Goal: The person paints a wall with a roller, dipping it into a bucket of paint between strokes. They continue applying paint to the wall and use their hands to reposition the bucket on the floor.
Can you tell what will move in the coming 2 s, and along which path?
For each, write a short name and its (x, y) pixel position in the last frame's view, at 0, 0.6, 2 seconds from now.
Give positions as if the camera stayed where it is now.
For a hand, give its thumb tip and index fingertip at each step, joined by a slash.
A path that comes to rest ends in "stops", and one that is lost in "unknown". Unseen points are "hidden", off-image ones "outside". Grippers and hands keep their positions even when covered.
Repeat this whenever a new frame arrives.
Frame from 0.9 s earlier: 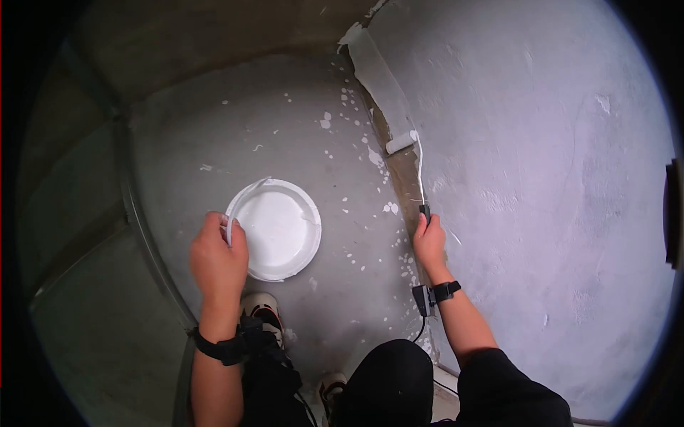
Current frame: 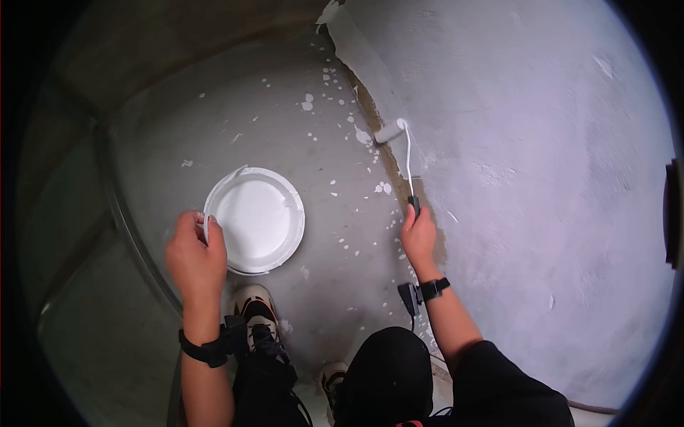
small paint roller with dark handle: (407, 160) (361, 72) (402, 160)
right hand: (410, 207)/(417, 210) (366, 105)/(378, 115) (405, 204)/(415, 210)

